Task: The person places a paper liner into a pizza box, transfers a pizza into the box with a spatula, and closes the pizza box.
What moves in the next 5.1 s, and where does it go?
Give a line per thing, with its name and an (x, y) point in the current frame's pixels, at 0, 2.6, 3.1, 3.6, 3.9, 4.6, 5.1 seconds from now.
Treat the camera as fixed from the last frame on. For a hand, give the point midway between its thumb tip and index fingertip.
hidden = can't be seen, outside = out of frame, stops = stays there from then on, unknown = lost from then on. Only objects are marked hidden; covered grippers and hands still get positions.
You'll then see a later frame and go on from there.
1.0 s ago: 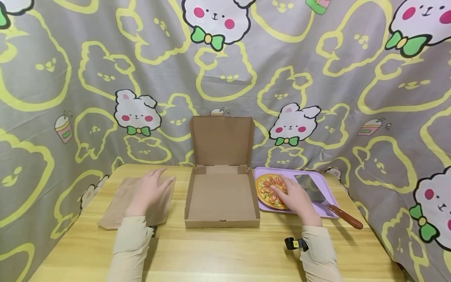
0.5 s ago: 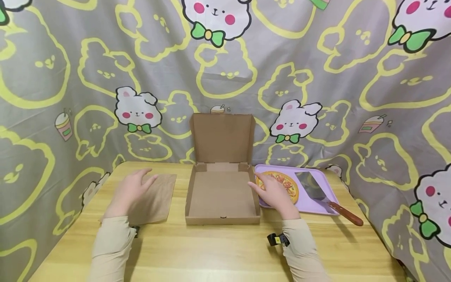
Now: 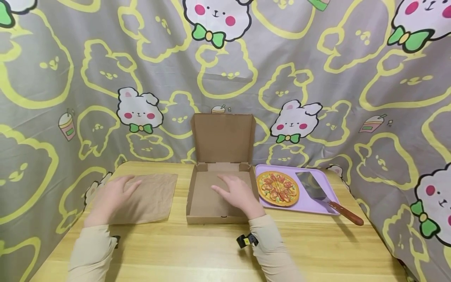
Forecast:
brown paper liner: (141, 198) (142, 197) (140, 194) (144, 186) (151, 178) (182, 168) (208, 173)
left hand: (135, 180) (112, 200) unknown
right hand: (215, 182) (168, 189) (169, 190) (172, 184) (178, 178) (208, 170) (234, 173)

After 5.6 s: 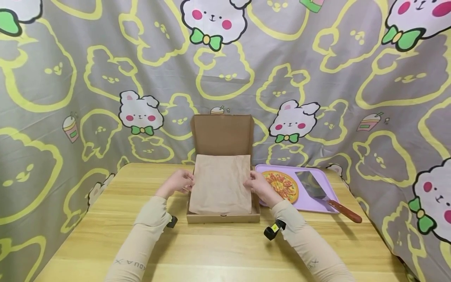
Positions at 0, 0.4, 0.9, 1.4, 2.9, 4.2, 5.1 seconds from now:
left hand: (193, 184) (193, 182) (194, 180) (204, 170) (206, 175) (210, 202) (206, 190)
right hand: (244, 181) (246, 177) (244, 176) (233, 190) (235, 197) (232, 176) (238, 171)

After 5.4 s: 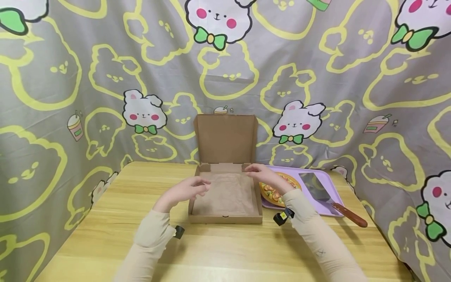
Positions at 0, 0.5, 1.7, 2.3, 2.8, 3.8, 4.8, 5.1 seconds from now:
metal spatula with wooden handle: (330, 202) (330, 202) (330, 202) (330, 200) (330, 199) (328, 187) (313, 189) (316, 191)
left hand: (209, 186) (218, 180) (254, 182) (261, 185) (267, 188) (310, 190) (310, 195) (313, 198)
right hand: (246, 173) (264, 178) (331, 194) (348, 208) (348, 210) (349, 201) (337, 203) (342, 203)

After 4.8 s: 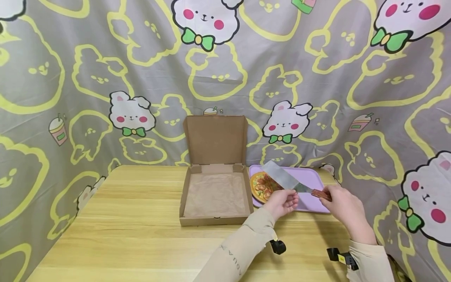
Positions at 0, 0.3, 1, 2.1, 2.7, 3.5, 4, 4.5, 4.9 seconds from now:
metal spatula with wooden handle: (302, 187) (304, 189) (309, 189) (315, 188) (321, 184) (322, 184) (331, 178) (332, 181) (328, 183)
left hand: (299, 193) (302, 196) (305, 199) (268, 196) (268, 205) stops
right hand: (325, 200) (330, 200) (337, 200) (344, 201) (350, 197) (350, 187) (357, 173) (355, 173) (352, 176)

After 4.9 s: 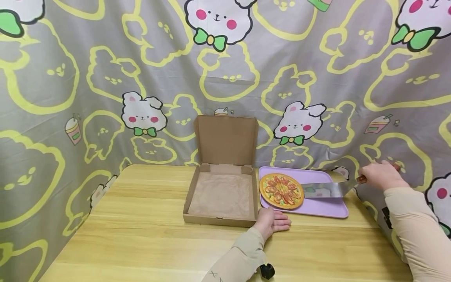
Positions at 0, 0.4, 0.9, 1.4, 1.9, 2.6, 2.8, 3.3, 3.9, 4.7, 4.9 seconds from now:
metal spatula with wooden handle: (342, 187) (341, 184) (338, 181) (335, 190) (312, 192) (307, 192) (308, 191) (318, 190) (325, 189) (325, 186) (324, 185)
round toy pizza: (282, 191) (282, 191) (282, 191) (282, 191) (282, 191) (282, 191) (283, 190) (291, 186) (297, 184) (297, 181) (296, 180)
left hand: (279, 211) (279, 211) (279, 211) (278, 211) (279, 211) (280, 212) (280, 211) (284, 211) (274, 195) (212, 173) (202, 172)
right hand: (369, 180) (363, 178) (359, 172) (358, 186) (334, 194) (325, 194) (326, 194) (338, 194) (347, 193) stops

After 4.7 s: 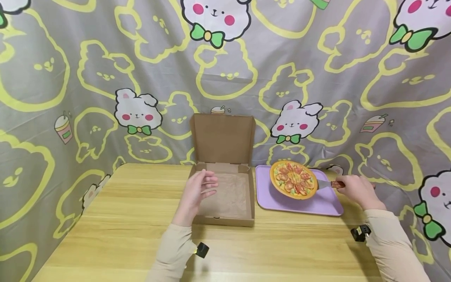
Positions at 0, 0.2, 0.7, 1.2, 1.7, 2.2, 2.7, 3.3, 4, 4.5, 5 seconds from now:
metal spatula with wooden handle: (321, 184) (320, 184) (315, 183) (304, 180) (287, 177) (264, 177) (247, 182) (240, 186) (239, 188) (238, 184) (238, 178)
round toy pizza: (294, 179) (293, 179) (286, 179) (275, 178) (258, 176) (235, 178) (221, 184) (214, 190) (214, 192) (213, 191) (213, 189)
left hand: (209, 173) (199, 171) (175, 170) (168, 179) (178, 188) (183, 194) stops
right hand: (342, 189) (341, 189) (334, 187) (322, 184) (303, 180) (279, 180) (264, 183) (254, 187) (254, 186) (252, 178) (249, 169)

